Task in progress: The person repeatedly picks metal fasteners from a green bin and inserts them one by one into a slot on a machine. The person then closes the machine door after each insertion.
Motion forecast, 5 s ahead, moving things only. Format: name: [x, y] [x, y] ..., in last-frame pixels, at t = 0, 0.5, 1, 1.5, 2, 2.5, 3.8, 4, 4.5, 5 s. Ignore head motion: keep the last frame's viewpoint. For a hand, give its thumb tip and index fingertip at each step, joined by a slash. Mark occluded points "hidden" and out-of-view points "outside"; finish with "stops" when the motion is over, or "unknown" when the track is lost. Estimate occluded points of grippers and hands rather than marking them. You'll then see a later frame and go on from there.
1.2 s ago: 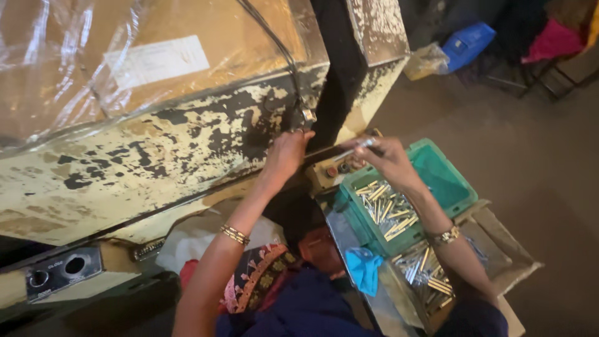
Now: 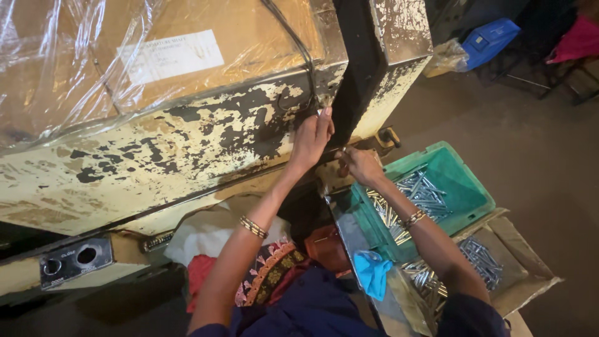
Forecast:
left hand: [326, 110]/[328, 134] [329, 112]/[328, 132] [331, 112]/[328, 131] [331, 112]/[328, 131] [333, 112]/[329, 131] [333, 112]/[330, 132] [334, 114]/[334, 129] [334, 115]/[335, 121] [334, 115]/[333, 131] [335, 117]/[336, 126]

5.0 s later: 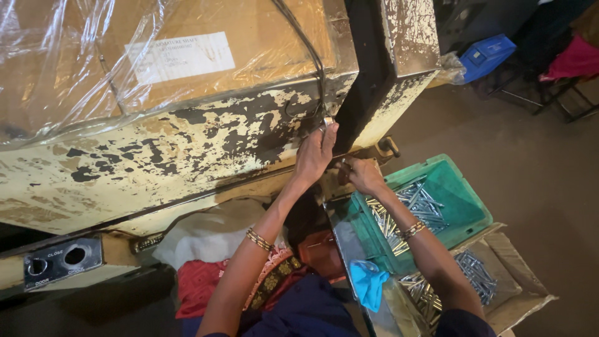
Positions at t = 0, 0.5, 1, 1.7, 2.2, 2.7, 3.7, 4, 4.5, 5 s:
sliding machine door with peeling paint: [181, 108] [181, 109] [179, 109] [166, 112] [51, 104] outside outside outside outside outside
metal pin fastener: [343, 162] [343, 162] [342, 162] [343, 161] [334, 165] [336, 169] [213, 56] [172, 19] [160, 2] [160, 5]
metal pin fastener: hidden hidden hidden hidden hidden outside outside outside [173, 4] hidden
left hand: [335, 127]/[335, 135] [334, 127]/[334, 137] [333, 125]/[331, 140] [320, 129]/[321, 142] [158, 155]/[183, 180] outside/[28, 200] [18, 198]/[36, 204] [10, 199]/[32, 207] [3, 205]/[29, 209] [11, 203]/[31, 216]
right hand: [339, 165]/[340, 166] [338, 166]/[340, 169] [340, 165]/[344, 165] [339, 163]/[344, 169] [331, 166]/[329, 171] [333, 168]/[329, 176] outside [198, 0]/outside outside outside

